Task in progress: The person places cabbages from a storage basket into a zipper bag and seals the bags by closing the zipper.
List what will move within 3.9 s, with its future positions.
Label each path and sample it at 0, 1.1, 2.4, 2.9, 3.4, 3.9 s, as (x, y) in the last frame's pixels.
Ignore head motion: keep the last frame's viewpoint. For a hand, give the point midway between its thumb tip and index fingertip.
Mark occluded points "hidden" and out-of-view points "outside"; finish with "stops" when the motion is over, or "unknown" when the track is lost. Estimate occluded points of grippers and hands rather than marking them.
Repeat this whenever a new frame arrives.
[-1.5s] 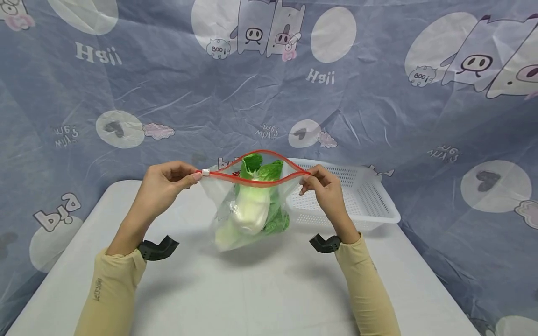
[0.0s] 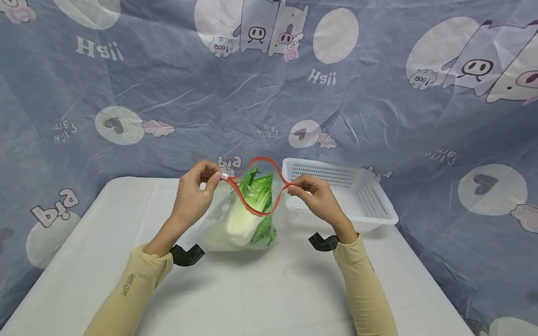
clear red-zipper bag with cabbages: (245, 213) (221, 204) (223, 222) (222, 223) (222, 218) (205, 204)
left hand: (226, 174) (189, 157) (236, 189) (222, 181) (205, 170) (175, 158)
right hand: (296, 191) (288, 193) (239, 193) (239, 196) (251, 197) (271, 200)

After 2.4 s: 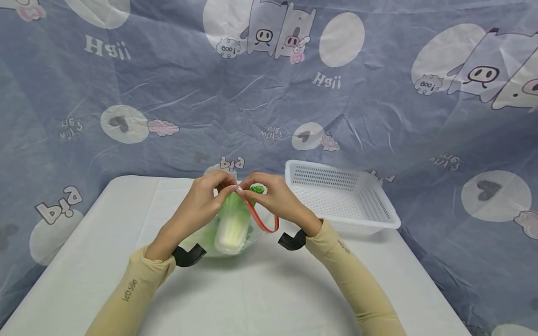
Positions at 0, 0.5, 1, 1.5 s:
clear red-zipper bag with cabbages: (229, 222) (228, 223) (227, 218) (211, 205)
left hand: (243, 190) (229, 182) (212, 170) (183, 158)
right hand: (245, 194) (245, 197) (257, 198) (275, 201)

